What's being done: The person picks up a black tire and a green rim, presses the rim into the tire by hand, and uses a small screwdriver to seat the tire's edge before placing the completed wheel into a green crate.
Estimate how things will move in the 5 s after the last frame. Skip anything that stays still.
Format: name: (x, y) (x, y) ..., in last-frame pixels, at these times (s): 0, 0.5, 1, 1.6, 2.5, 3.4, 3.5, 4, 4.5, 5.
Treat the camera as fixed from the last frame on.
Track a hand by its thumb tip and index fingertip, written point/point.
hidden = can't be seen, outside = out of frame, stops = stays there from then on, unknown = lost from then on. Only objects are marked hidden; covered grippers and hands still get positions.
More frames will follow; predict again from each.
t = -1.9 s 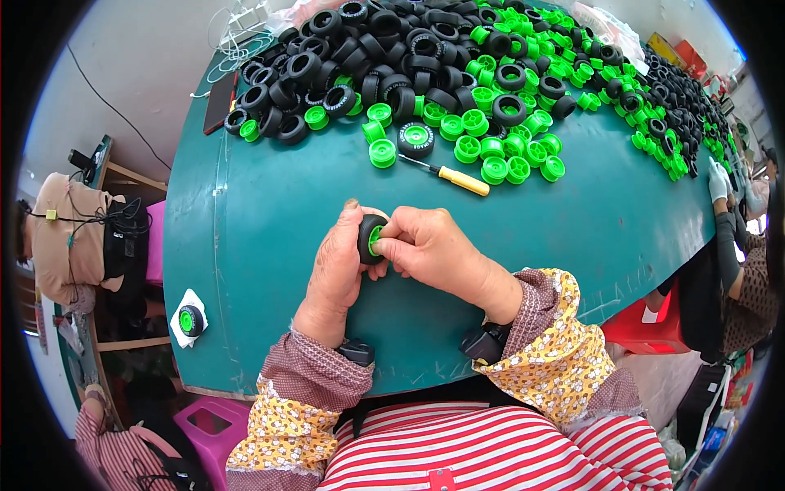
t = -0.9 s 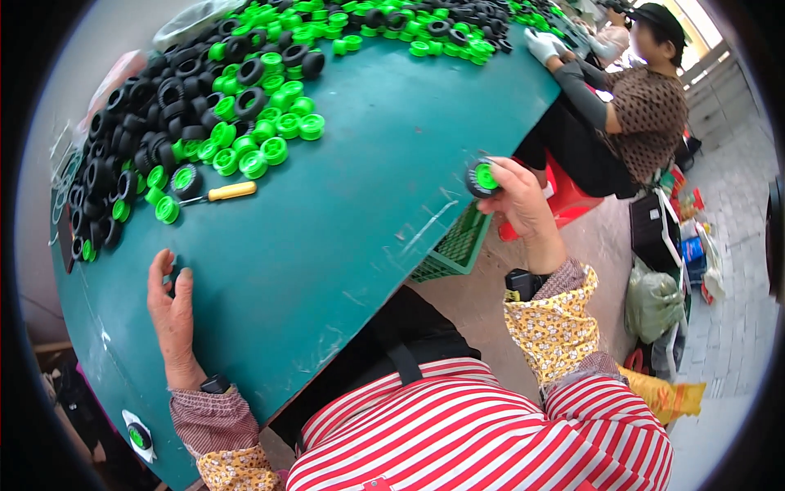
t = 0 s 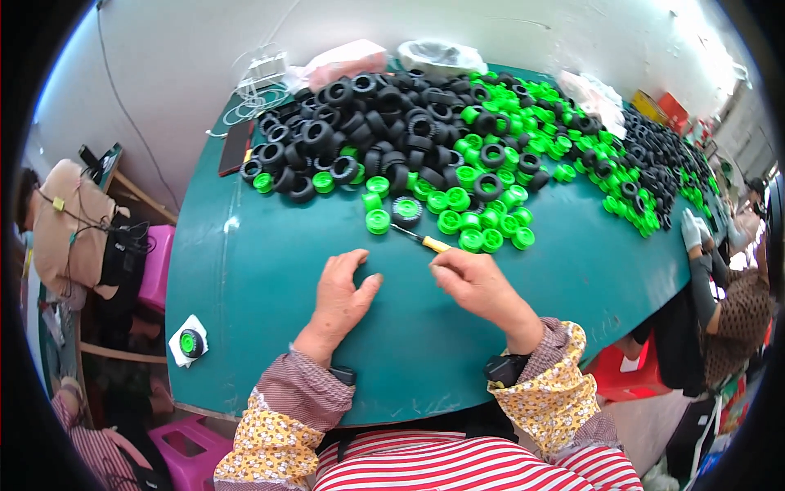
black rubber tire with white lettering: (488, 187) (488, 187) (488, 187) (488, 187) (484, 187) (392, 264) (392, 266) (351, 280) (359, 276) (370, 270)
green plastic rim: (378, 222) (378, 222) (378, 222) (378, 222) (378, 222) (377, 291) (380, 294) (389, 288) stops
left hand: (374, 278)/(364, 254) (316, 190)/(316, 160) (270, 234)/(269, 206) (245, 241)/(240, 206) (362, 253)/(349, 220) (385, 306)/(375, 277) (386, 308)/(373, 275) (360, 291)/(355, 257) (363, 298)/(359, 261) (479, 449)/(490, 429)
right hand: (438, 271)/(436, 270) (395, 272)/(393, 274) (398, 273)/(393, 276) (401, 275)/(396, 277) (489, 207)/(503, 181) (387, 294)/(392, 240) (386, 294)/(392, 241) (376, 304)/(385, 253) (381, 329)/(364, 305) (367, 378)/(357, 344)

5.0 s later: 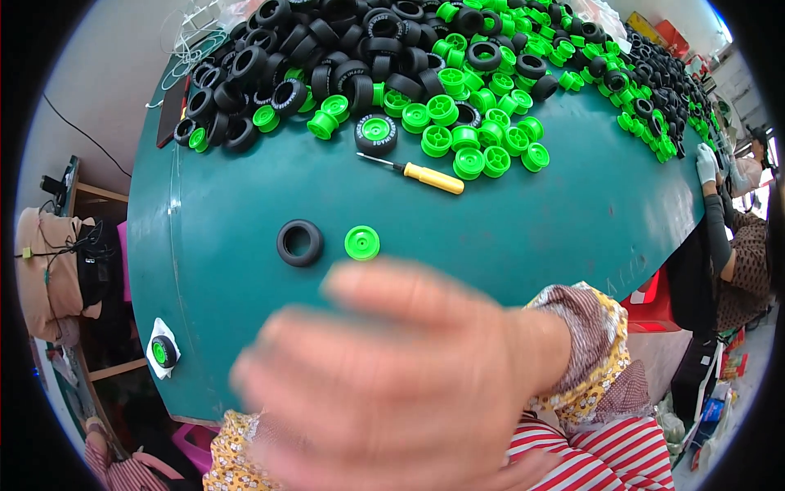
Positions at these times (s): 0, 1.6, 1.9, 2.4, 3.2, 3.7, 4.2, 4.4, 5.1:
black rubber tire with white lettering: (299, 243) (323, 228) (322, 226) (329, 248) (335, 233) (312, 245) (290, 246) (297, 244) (306, 244)
green plastic rim: (362, 243) (371, 207) (352, 227) (381, 205) (356, 229) (350, 234) (337, 229) (343, 231) (344, 231)
left hand: (500, 456)/(515, 434) (316, 203)/(346, 195) (315, 203)/(347, 195) (329, 221)/(335, 219) (324, 214)/(347, 197) (368, 242)/(345, 192) (344, 243)/(333, 187) (347, 244)/(337, 185) (356, 237)/(343, 195)
right hand: (329, 417)/(289, 390) (381, 185)/(369, 197) (363, 201)/(359, 218) (393, 171)/(382, 206) (364, 204)/(362, 208) (363, 209)/(360, 210) (356, 226)/(340, 199) (360, 224)/(342, 199) (357, 221)/(342, 208)

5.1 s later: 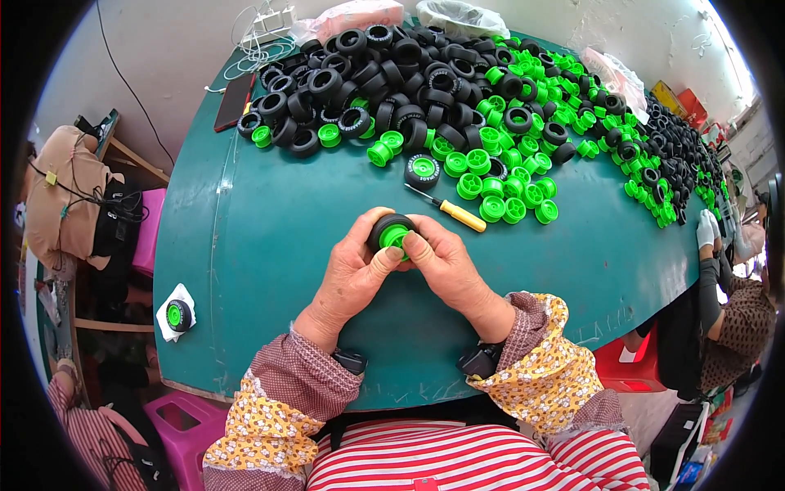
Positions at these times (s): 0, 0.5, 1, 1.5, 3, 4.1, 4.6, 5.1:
black rubber tire with white lettering: (392, 234) (392, 238) (381, 228) (383, 230) (358, 218) (384, 235) (370, 227) (371, 243)
green plastic rim: (396, 241) (396, 244) (389, 233) (383, 231) (361, 222) (389, 239) (374, 229) (376, 248)
left hand: (402, 248)/(394, 214) (401, 243)/(395, 215) (394, 243)/(382, 206) (393, 243)/(385, 212) (371, 223)/(373, 217) (401, 248)/(402, 245) (383, 229)/(388, 232) (395, 251)/(397, 245)
right hand: (405, 236)/(390, 225) (400, 235)/(391, 227) (403, 223)/(392, 223) (401, 233)/(389, 217) (379, 201)/(363, 203) (396, 207)/(386, 228) (396, 207)/(377, 224) (386, 215)/(369, 228)

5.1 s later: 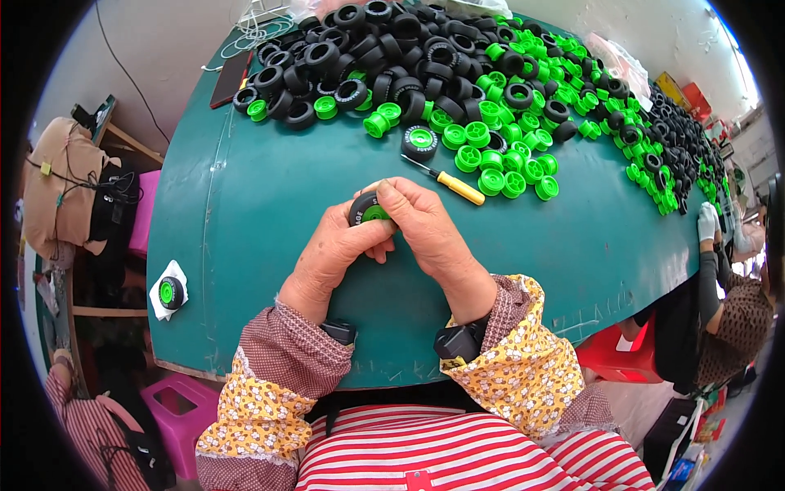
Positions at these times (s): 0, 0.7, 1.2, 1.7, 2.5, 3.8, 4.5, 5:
black rubber tire with white lettering: (370, 212) (360, 204) (372, 211) (364, 195) (373, 211) (369, 212) (356, 201) (366, 213)
green plastic rim: (375, 217) (364, 207) (376, 214) (365, 197) (378, 214) (373, 215) (358, 202) (369, 217)
left hand: (395, 221)/(397, 215) (366, 196)/(372, 197) (389, 221)/(392, 215) (372, 200)/(373, 198) (389, 221)/(386, 212) (385, 222)/(388, 205) (349, 183)/(369, 195) (389, 225)/(391, 216)

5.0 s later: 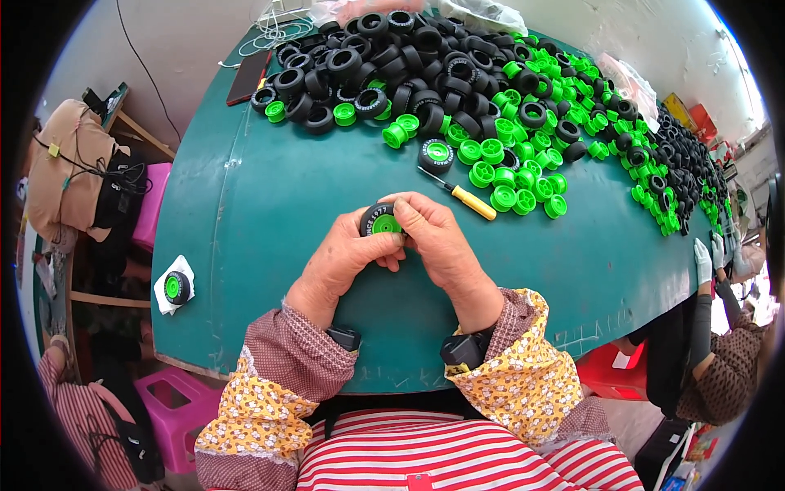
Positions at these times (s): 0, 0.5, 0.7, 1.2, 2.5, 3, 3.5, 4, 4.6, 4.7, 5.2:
black rubber tire with white lettering: (383, 223) (389, 223) (390, 231) (378, 213) (371, 225) (386, 230) (385, 226) (385, 226) (379, 225) (379, 224) (372, 196)
green plastic rim: (386, 227) (392, 228) (393, 235) (379, 213) (371, 224) (386, 229) (385, 225) (385, 225) (379, 225) (379, 224) (373, 195)
small yellow-handled screwdriver: (461, 195) (461, 195) (461, 195) (461, 195) (461, 195) (461, 195) (461, 195) (461, 195) (461, 195) (461, 195) (454, 212)
left hand: (403, 235)/(404, 227) (406, 239)/(403, 233) (411, 246)/(403, 240) (377, 213)/(389, 211) (347, 186)/(378, 202) (372, 239)/(367, 201) (380, 253)/(373, 208) (396, 246)/(360, 208) (393, 248)/(370, 203) (391, 247)/(371, 204) (352, 175)/(372, 177)
right hand: (398, 200)/(381, 206) (400, 203)/(381, 206) (391, 206)/(379, 212) (367, 244)/(376, 195) (366, 254)/(376, 201) (393, 255)/(398, 202) (400, 254)/(400, 214) (403, 245)/(405, 210) (423, 229)/(411, 207) (436, 212)/(430, 190) (443, 210)/(441, 203)

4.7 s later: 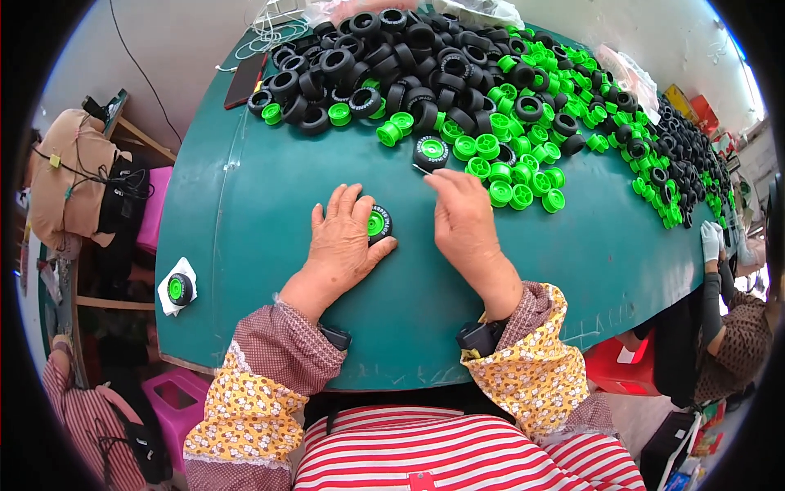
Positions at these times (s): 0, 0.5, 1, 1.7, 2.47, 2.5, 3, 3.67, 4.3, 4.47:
black rubber tire with white lettering: (374, 222) (365, 195) (352, 194) (354, 216) (355, 219) (354, 219) (360, 215) (366, 217) stops
green plastic rim: (374, 222) (366, 194) (356, 194) (357, 221) (359, 225) (358, 225) hidden hidden (371, 228) (367, 226)
small yellow-handled screwdriver: (456, 190) (450, 208) (414, 218) (401, 248) (398, 254) (398, 254) (398, 257) (402, 251) (411, 241) (409, 241)
left hand: (388, 245)/(368, 202) (347, 174)/(367, 176) (359, 191)/(365, 179) (363, 224)/(364, 207) (365, 229)/(364, 204) (364, 230)/(364, 205) (357, 226)/(368, 193) (360, 229)/(370, 195) (378, 231)/(374, 208) (376, 229)/(371, 208)
right hand: (432, 208)/(425, 187) (439, 206)/(438, 199) (404, 197)/(394, 187) (382, 238)/(374, 210) (382, 242)/(370, 218) (382, 242)/(370, 219) (380, 241)/(367, 220) (378, 236)/(371, 225) (392, 235)/(390, 206) (389, 233)/(380, 198)

